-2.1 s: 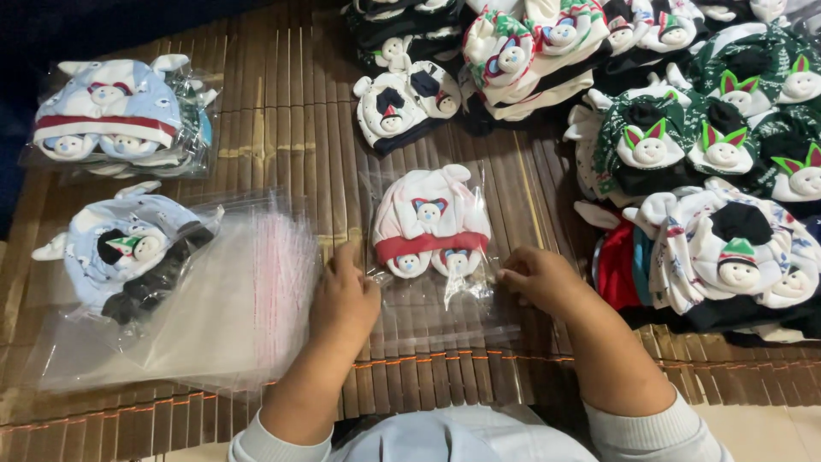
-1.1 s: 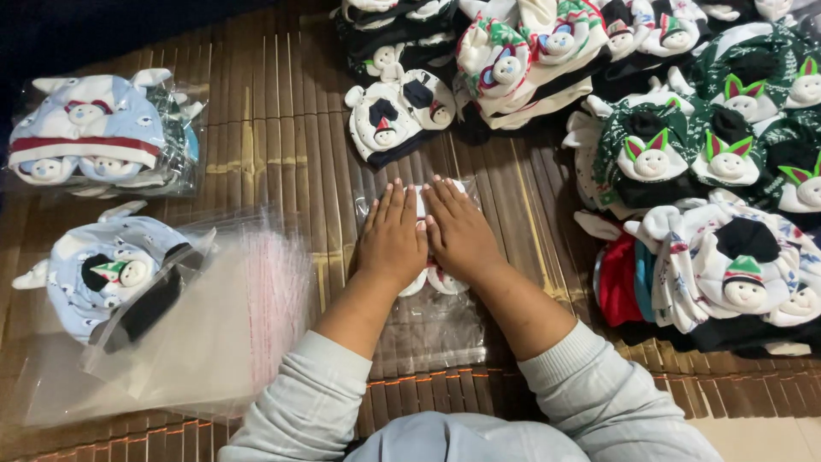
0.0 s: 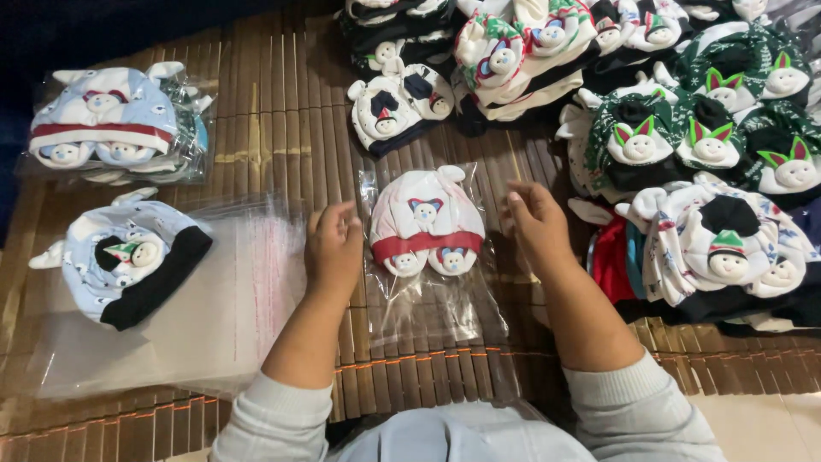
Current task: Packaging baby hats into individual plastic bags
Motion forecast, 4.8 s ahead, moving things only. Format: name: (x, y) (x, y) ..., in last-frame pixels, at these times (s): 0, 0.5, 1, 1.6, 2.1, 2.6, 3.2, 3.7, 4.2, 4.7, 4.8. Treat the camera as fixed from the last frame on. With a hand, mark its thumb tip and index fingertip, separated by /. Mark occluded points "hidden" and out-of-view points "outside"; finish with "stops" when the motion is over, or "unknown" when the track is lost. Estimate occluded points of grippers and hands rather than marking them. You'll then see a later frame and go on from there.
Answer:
bagged pink and white baby hat set: (426, 231) (426, 231) (429, 235) (428, 234) (427, 233) (427, 234) (428, 228) (430, 220) (460, 221) stops
left hand: (360, 224)/(355, 207) (365, 283)/(355, 261) (368, 284)/(357, 265) (376, 286)/(367, 268) (378, 286)/(361, 260) (375, 288)/(360, 259) (372, 281)/(349, 239) (365, 272)/(361, 235) (358, 264)/(355, 233) (400, 276)/(386, 277) (402, 278)/(390, 279)
right hand: (510, 197)/(507, 185) (501, 267)/(501, 265) (500, 275)/(502, 272) (497, 277)/(498, 273) (496, 279)/(495, 272) (496, 279)/(494, 273) (498, 268)/(496, 263) (510, 253)/(509, 245) (526, 255)/(528, 253) (524, 256)/(524, 260) (523, 256)/(523, 261)

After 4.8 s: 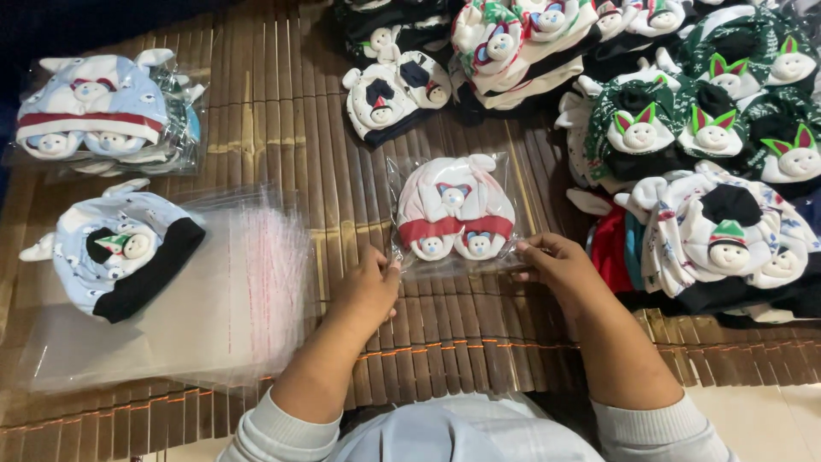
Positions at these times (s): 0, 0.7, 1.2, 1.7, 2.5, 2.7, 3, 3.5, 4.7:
bagged pink and white baby hat set: (453, 212) (453, 222) (451, 214) (446, 211) (448, 222) (444, 223) (432, 226) (425, 233) (421, 231)
left hand: (397, 267)/(385, 268) (393, 247)/(387, 262) (403, 232)/(379, 237) (403, 244)/(376, 211) (392, 236)/(386, 218) (390, 235)/(382, 218) (382, 234)/(368, 216) (376, 244)/(358, 223) (356, 238)/(354, 237)
right hand: (519, 245)/(519, 250) (516, 237)/(522, 254) (498, 220)/(523, 218) (495, 237)/(522, 205) (495, 237)/(506, 206) (490, 238)/(504, 201) (482, 232)/(498, 198) (468, 219)/(487, 196) (488, 232)/(496, 234)

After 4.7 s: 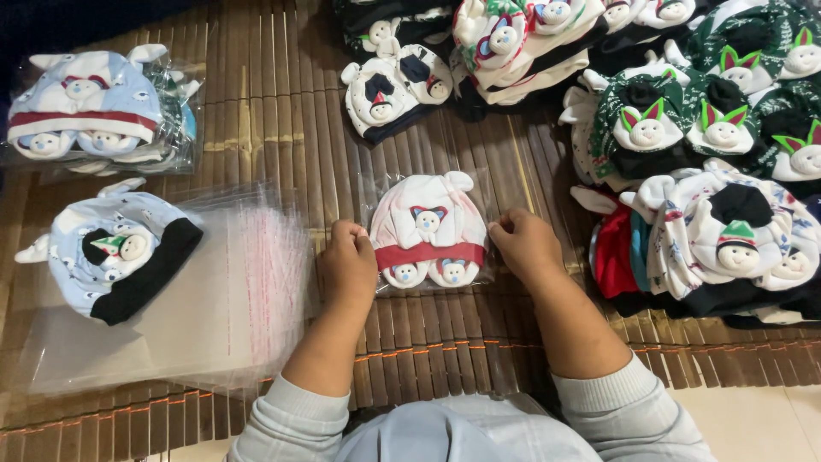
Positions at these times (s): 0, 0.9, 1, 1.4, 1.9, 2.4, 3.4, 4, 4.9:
left hand: (360, 236)/(358, 235) (419, 209)/(417, 172) (419, 210)/(416, 173) (419, 213)/(415, 177) (418, 213)/(415, 176) (406, 199)/(397, 165) (425, 226)/(415, 190) (425, 226)/(409, 187) (427, 219)/(392, 184)
right hand: (494, 230)/(501, 231) (427, 209)/(425, 177) (427, 209)/(424, 177) (427, 208)/(422, 178) (427, 207)/(425, 179) (440, 192)/(436, 164) (430, 230)/(420, 195) (431, 229)/(428, 190) (432, 220)/(445, 177)

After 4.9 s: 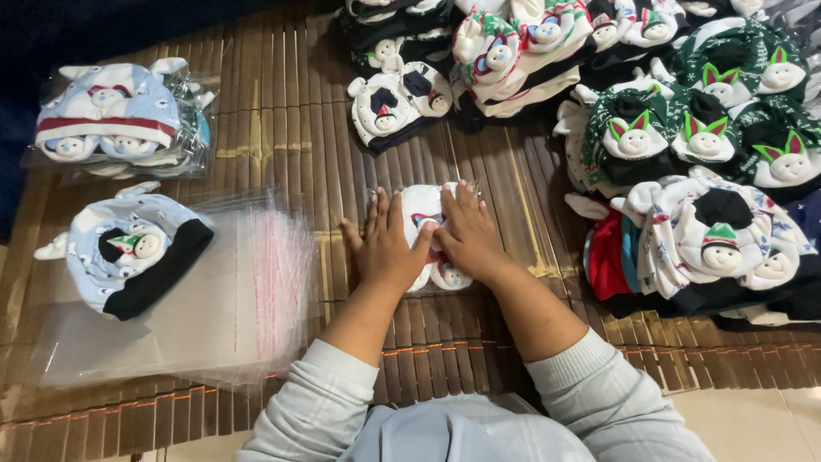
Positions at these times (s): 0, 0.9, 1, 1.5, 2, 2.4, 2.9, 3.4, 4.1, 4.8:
bagged pink and white baby hat set: (427, 236) (423, 247) (423, 247) (424, 259) (226, 147) (104, 134) (108, 109) (112, 91) stops
left hand: (430, 226)/(396, 193) (372, 249)/(362, 246) (384, 251)/(368, 244) (383, 257)/(373, 243) (152, 165)/(138, 135) (24, 128)/(16, 112) (100, 147)/(68, 97) (122, 166)/(114, 109) (141, 170)/(131, 115) (112, 151)/(153, 124)
right hand: (434, 228)/(447, 186) (424, 307)/(407, 253) (423, 312)/(406, 260) (422, 328)/(403, 280) (428, 315)/(420, 262) (430, 324)/(421, 271) (428, 317)/(421, 264) stops

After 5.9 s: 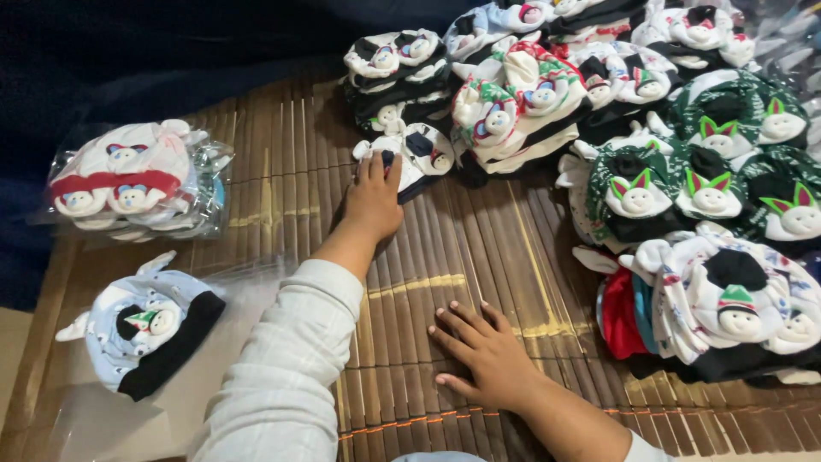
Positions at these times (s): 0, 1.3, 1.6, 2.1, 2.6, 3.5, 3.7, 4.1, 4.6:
white baby hat with navy brim: (407, 166) (448, 302) (448, 307) (448, 307) (444, 304) (438, 293) stops
white and navy baby bootie: (384, 157) (427, 312) (362, 291) (361, 295) (350, 300) stops
white and navy baby bootie: (430, 149) (475, 301) (509, 294) (515, 269) (512, 277) stops
left hand: (394, 199)/(396, 155) (414, 344)/(427, 308) (353, 303)/(347, 282) (368, 327)/(372, 292) (422, 306)/(420, 267) (458, 278)/(445, 254) (460, 273)/(443, 252) (453, 267)/(440, 244) (441, 334)/(451, 296)
right hand: (438, 378)/(432, 326) (490, 346)/(463, 305) (527, 301)/(512, 269) (517, 311)/(496, 268) (462, 346)/(452, 325) (468, 344)/(462, 335) (466, 342)/(464, 335) (464, 345)/(465, 335) (469, 343)/(463, 321)

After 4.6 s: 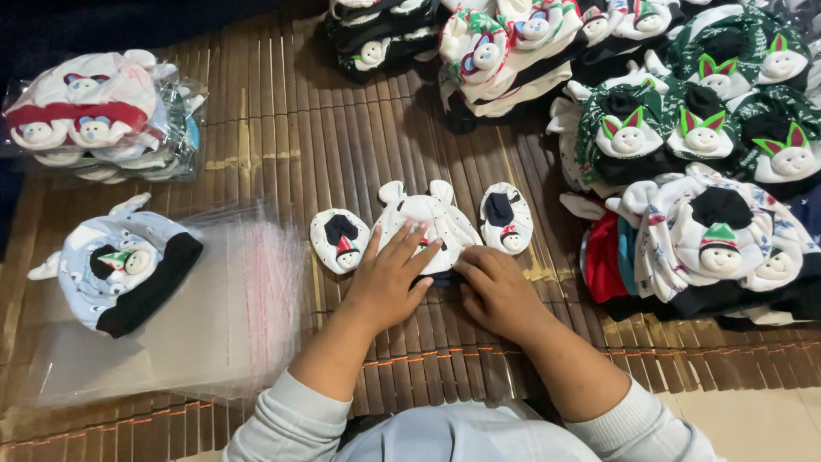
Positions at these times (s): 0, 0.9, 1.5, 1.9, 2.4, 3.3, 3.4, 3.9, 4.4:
white and navy baby bootie: (505, 218) (505, 218) (507, 211) (511, 212) (458, 258) (465, 267) (471, 267) (475, 268) (478, 269)
left hand: (431, 278)/(442, 240) (436, 263)/(442, 232) (433, 255)/(442, 233) (434, 242)/(439, 217) (438, 238)/(445, 212) (432, 251)/(447, 229) (431, 254)/(442, 233) (416, 266)/(419, 249) (416, 270)/(420, 246)
right hand: (459, 286)/(454, 264) (483, 269)/(475, 250) (514, 240)/(511, 214) (515, 246)/(516, 215) (446, 288)/(429, 264) (460, 281)/(461, 264) (469, 275)/(466, 260) (439, 262)/(435, 244) (347, 268)/(327, 244)

